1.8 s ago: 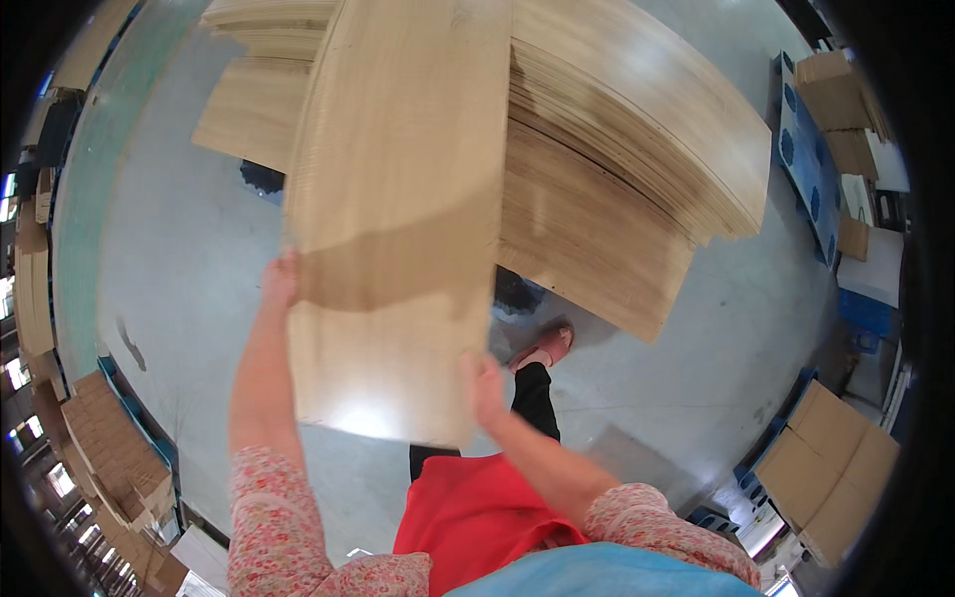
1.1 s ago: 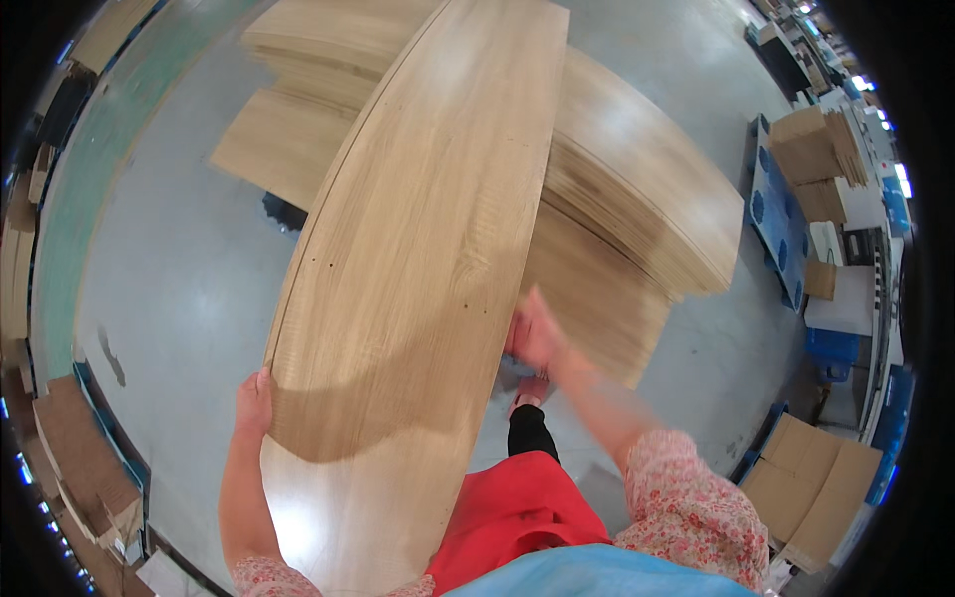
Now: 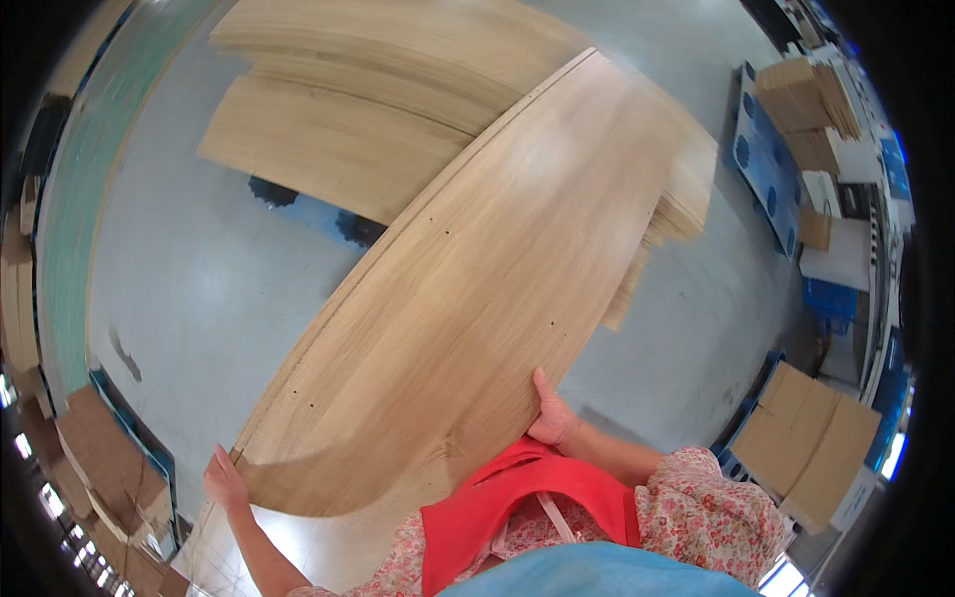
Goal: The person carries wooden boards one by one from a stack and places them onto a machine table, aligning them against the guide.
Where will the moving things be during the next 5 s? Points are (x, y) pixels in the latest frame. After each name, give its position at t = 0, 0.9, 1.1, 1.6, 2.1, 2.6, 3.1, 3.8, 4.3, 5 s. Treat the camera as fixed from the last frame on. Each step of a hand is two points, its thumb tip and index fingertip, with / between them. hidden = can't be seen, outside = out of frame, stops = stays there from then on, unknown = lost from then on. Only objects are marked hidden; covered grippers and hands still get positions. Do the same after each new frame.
long wooden board: (425, 366) (454, 305) (477, 292) (544, 306) (725, 323) (774, 304) (803, 296) (827, 280) (839, 275) (853, 263)
left hand: (217, 447)/(227, 462) (136, 389)/(149, 386) (134, 367)/(148, 368) (131, 343)/(122, 337) (398, 269)/(368, 250) (657, 180)/(624, 161) (764, 201)/(739, 184) (822, 184)/(804, 176) (837, 203)/(825, 196) (853, 190)/(849, 187)
right hand: (538, 370)/(508, 373) (580, 377)/(543, 348) (588, 380)/(551, 347) (631, 437)/(591, 386) (734, 415)/(717, 384) (778, 379)/(764, 351) (803, 360)/(791, 338) (824, 326)/(816, 311) (835, 318)/(830, 306) (855, 303)/(853, 296)

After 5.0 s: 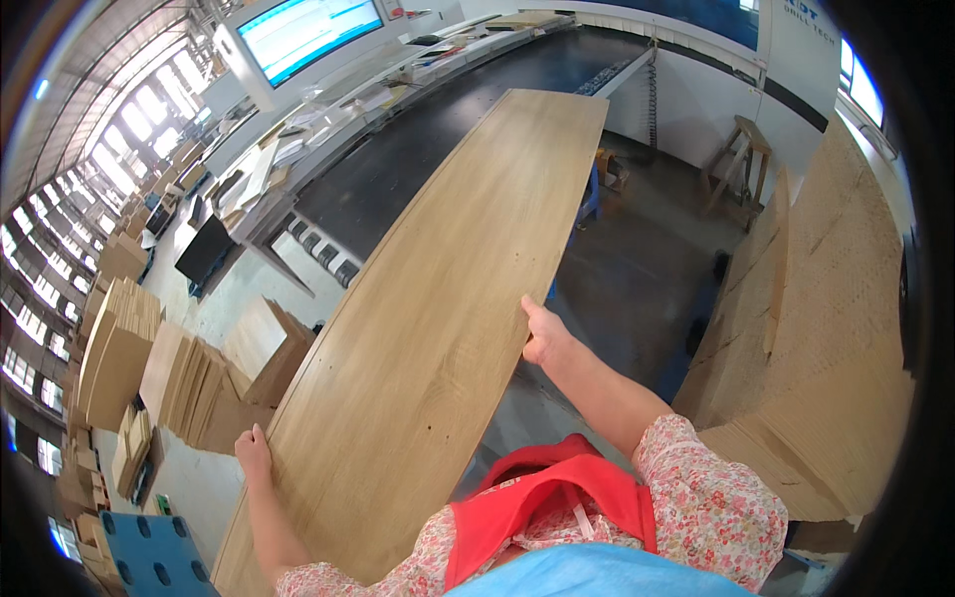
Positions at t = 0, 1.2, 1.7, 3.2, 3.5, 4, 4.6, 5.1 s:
long wooden board: (410, 366) (497, 133) (518, 96) (504, 88) (515, 90) (505, 100) (501, 93) (511, 87)
left hand: (255, 426)/(258, 445) (490, 124)/(467, 121) (515, 83)/(504, 82) (538, 77)/(524, 70) (529, 77)/(515, 71) (500, 105)/(492, 113) (500, 102)/(490, 108) (504, 99)/(494, 106)
right hand: (523, 295)/(505, 299) (565, 99)/(564, 96) (577, 69)/(575, 67) (585, 51)/(588, 50) (573, 44)/(577, 47) (579, 46)/(592, 44) stops

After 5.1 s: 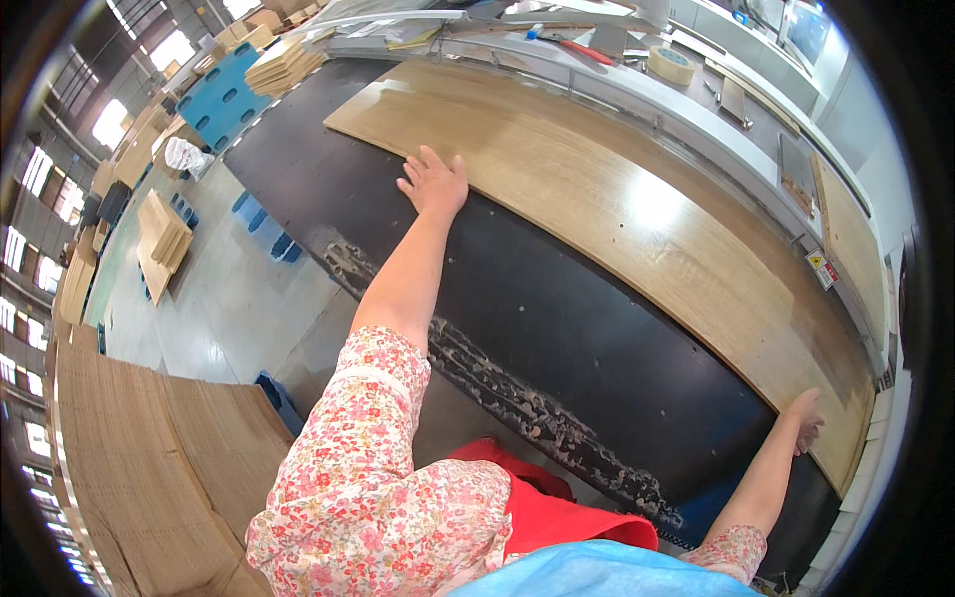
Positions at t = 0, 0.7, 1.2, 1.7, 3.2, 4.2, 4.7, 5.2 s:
left hand: (461, 161)/(424, 149) (535, 332)/(493, 296) (535, 333)/(497, 305) (533, 329)/(496, 301) (530, 325)/(495, 298) (528, 319)/(491, 293) (523, 316)/(487, 290) (521, 315)/(485, 289)
right hand: (819, 393)/(825, 425) (741, 476)/(757, 467) (738, 494)/(752, 485) (739, 502)/(745, 500) (740, 501)/(744, 498) (742, 505)/(750, 500) stops

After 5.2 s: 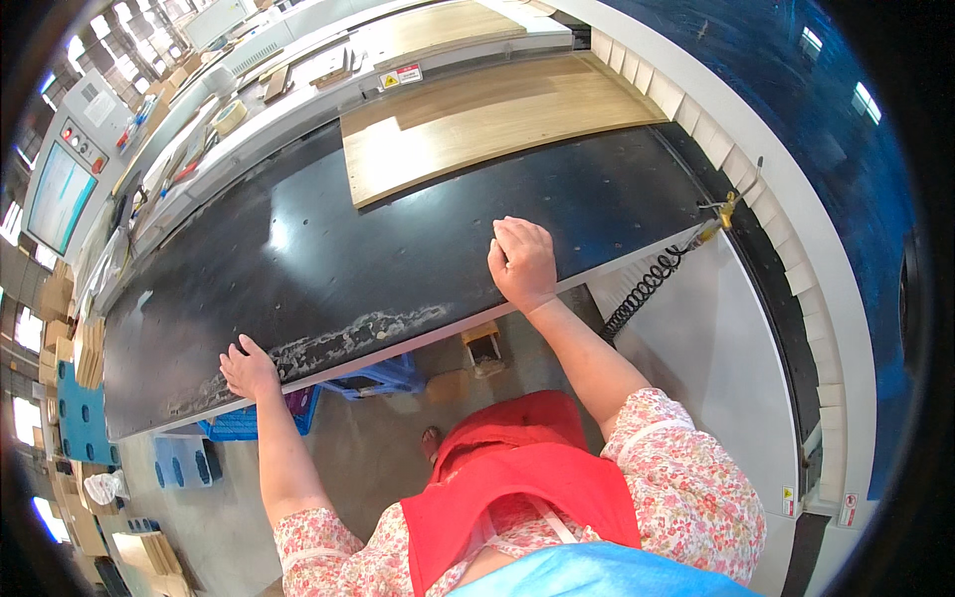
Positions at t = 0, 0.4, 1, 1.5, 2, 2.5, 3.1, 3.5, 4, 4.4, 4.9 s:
long wooden board: (545, 109) (545, 109) (545, 109) (545, 109) (545, 109) (545, 109) (545, 109) (545, 109) (221, 248) (195, 289) (147, 416)

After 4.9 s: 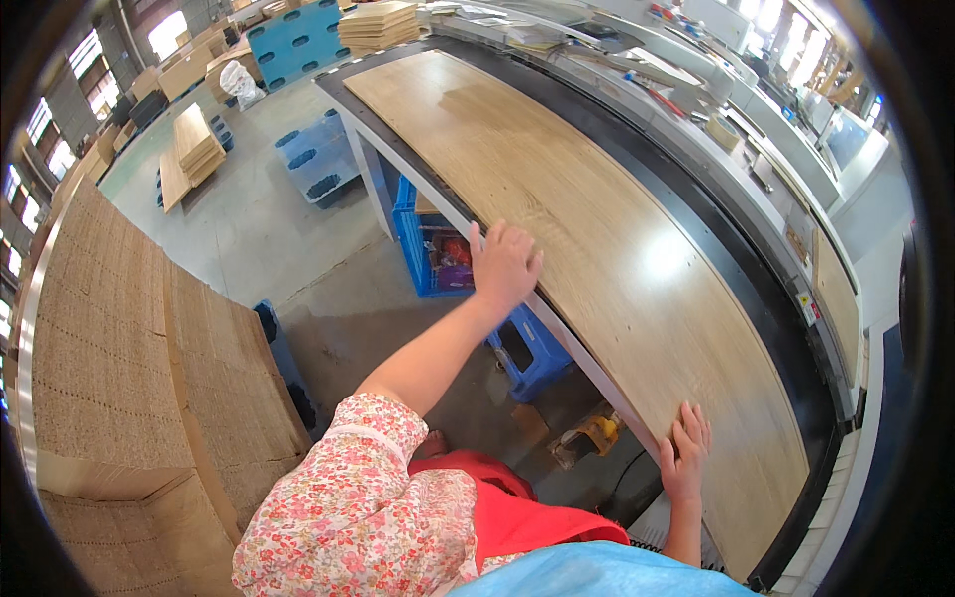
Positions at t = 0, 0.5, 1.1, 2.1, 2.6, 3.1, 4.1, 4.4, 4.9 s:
long wooden board: (627, 276) (522, 238) (510, 226) (397, 191) (279, 152) (248, 118) (183, 120) (165, 126) (136, 150)
left hand: (541, 260)/(533, 245) (456, 245)/(401, 245) (440, 241)/(433, 247) (394, 245)/(407, 259) (291, 210)/(312, 221) (268, 179)/(285, 195) (195, 166)/(207, 170) (172, 176)/(182, 175) (143, 194)/(152, 193)
right hand: (671, 442)/(678, 427) (703, 336)/(716, 325) (688, 260)/(692, 270) (626, 170)/(644, 187) (455, 91)/(478, 100) (361, 55)/(376, 58) (230, 69)/(237, 68) (203, 84)/(210, 82) (166, 111)/(172, 108)

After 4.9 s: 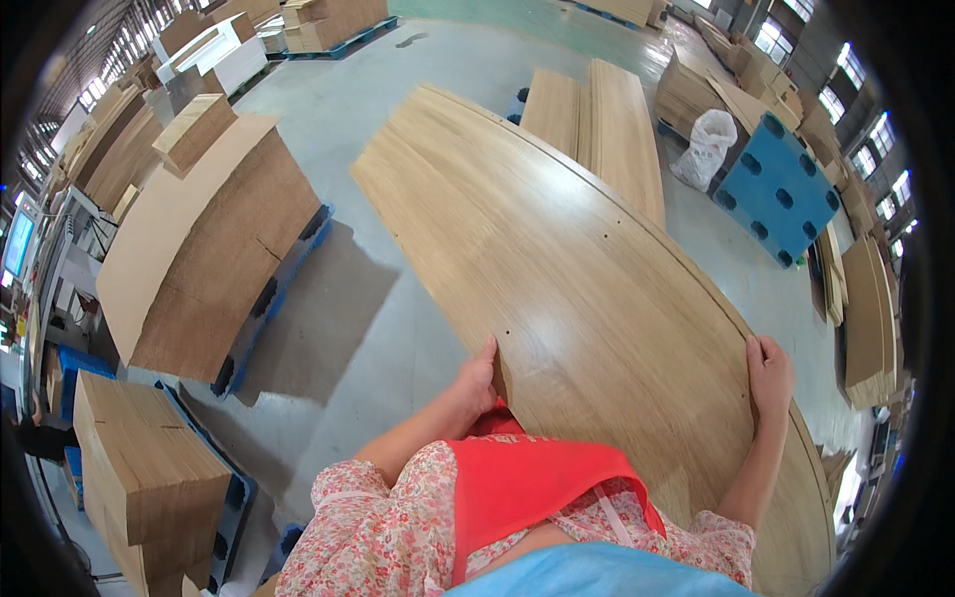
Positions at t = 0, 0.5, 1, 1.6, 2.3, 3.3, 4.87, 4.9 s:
long wooden board: (619, 336) (534, 177) (474, 118) (501, 83) (520, 69) (544, 83) (541, 161) (542, 162)
left hand: (490, 336)/(510, 343) (452, 215)/(466, 228) (415, 141)/(429, 156) (434, 103)/(440, 112) (466, 69)/(471, 80) (510, 70)/(503, 82) (518, 110)/(505, 117) (519, 110)/(506, 118)
right hand: (754, 336)/(758, 350) (670, 173)/(682, 189) (594, 106)/(604, 119) (574, 70)/(584, 81) (581, 65)/(586, 76) (595, 94)/(595, 101) (552, 185)/(554, 203) (554, 184)/(557, 203)

